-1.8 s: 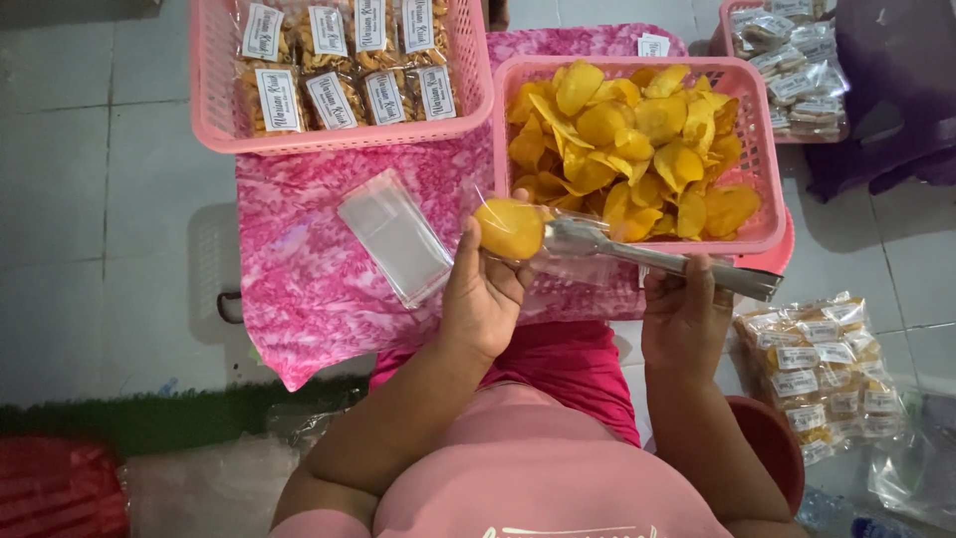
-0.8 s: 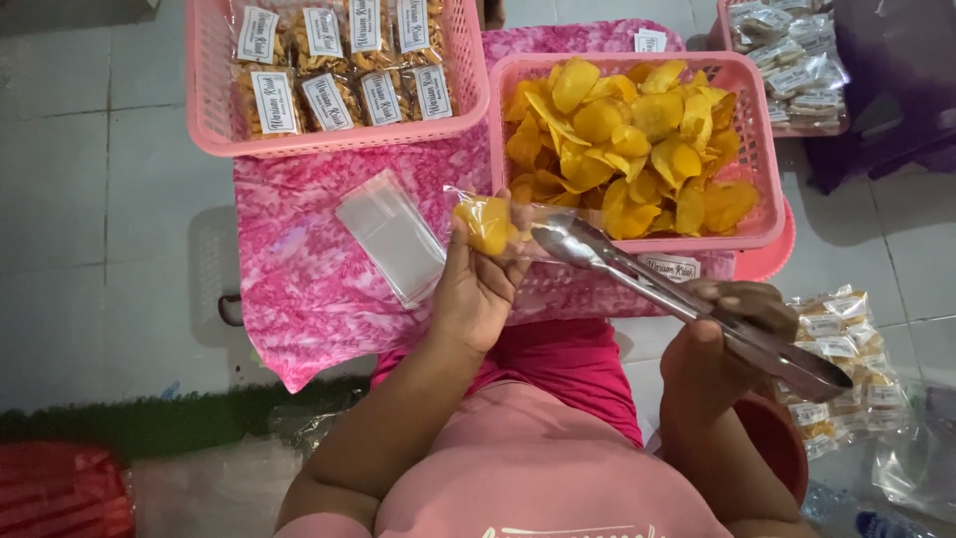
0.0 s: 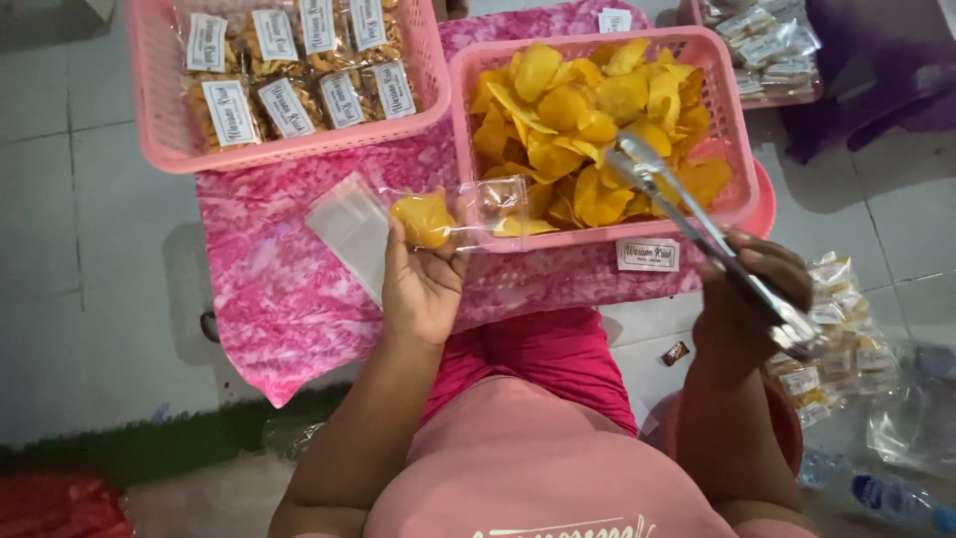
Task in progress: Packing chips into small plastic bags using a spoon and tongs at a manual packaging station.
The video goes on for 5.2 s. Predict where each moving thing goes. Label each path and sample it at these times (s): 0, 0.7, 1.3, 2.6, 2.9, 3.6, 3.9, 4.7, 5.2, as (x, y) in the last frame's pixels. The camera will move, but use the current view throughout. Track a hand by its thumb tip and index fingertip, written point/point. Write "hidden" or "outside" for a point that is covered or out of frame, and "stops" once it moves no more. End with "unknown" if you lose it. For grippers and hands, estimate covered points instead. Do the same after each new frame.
metal tongs: (714, 244) (710, 239) (727, 210) (675, 212) (669, 213) (709, 223) (709, 219) (726, 236) (722, 241)
small clear plastic bag with chips: (448, 217) (454, 219) (453, 218) (469, 205) (471, 203) (484, 196) (484, 200) (498, 208) (504, 217)
round yellow chip: hidden hidden hidden (548, 187) (534, 195) (539, 191) (539, 188) (525, 210) (523, 220)
left hand: (393, 224)/(426, 201) (398, 226)/(431, 200) (392, 230)/(426, 205) (407, 221)/(441, 189) (408, 219)/(439, 185) (448, 221)/(450, 209) (451, 222)/(454, 220) (438, 216)/(477, 198) (447, 218)/(484, 196)
right hand: (709, 261)/(755, 262) (695, 257)/(742, 246) (736, 224)/(759, 228) (726, 215)/(716, 225) (719, 215)/(715, 226) (750, 229)/(763, 227) (748, 221)/(756, 222) (754, 236)/(775, 228) (746, 237)/(766, 228)

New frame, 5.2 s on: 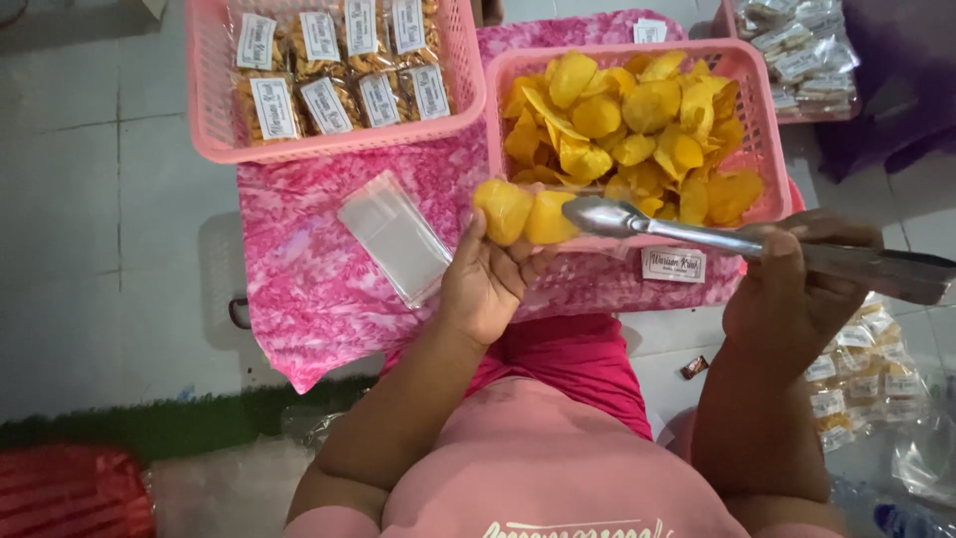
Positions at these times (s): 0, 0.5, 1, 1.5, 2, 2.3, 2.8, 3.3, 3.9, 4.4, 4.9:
metal tongs: (756, 247) (751, 264) (707, 235) (787, 170) (740, 202) (731, 208) stops
small clear plastic bag with chips: (532, 215) (535, 219) (494, 202) (453, 203) (468, 208) (492, 226) (560, 327) (558, 340) (538, 330) (535, 329) (510, 305)
round yellow chip: (551, 218) (556, 220) (501, 204) (462, 202) (478, 206) (495, 225) (557, 322) (555, 348) (543, 330) (536, 328) (510, 305)
left hand: (475, 214)/(512, 194) (475, 220)/(515, 204) (431, 217)/(460, 200) (400, 224)/(419, 202) (417, 221)/(435, 199) (435, 236)/(461, 212) (516, 311)/(550, 294) (533, 385)/(540, 333) (527, 371)/(529, 334) (530, 382)/(524, 315) (512, 348)/(496, 294)
right hand: (781, 243)/(803, 235) (783, 263)/(810, 257) (718, 255)/(756, 233) (767, 181)/(820, 203) (672, 242)/(742, 200) (666, 298)/(748, 247) (619, 357)/(611, 353) (585, 344)/(599, 294) (573, 324)/(571, 303) (561, 307)/(559, 297) (534, 351)/(539, 289)

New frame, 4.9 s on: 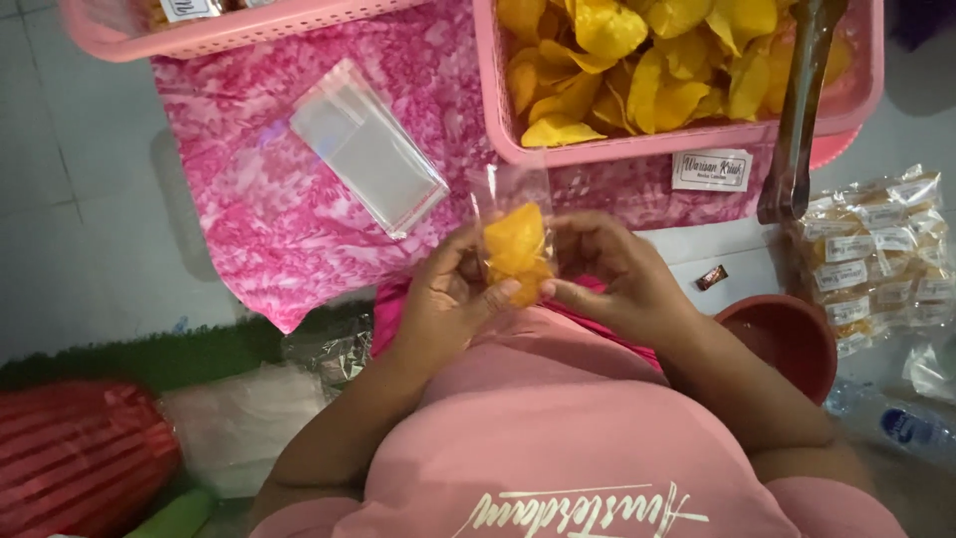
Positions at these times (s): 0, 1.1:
right hand: (544, 293)/(551, 219) (537, 296)/(542, 258)

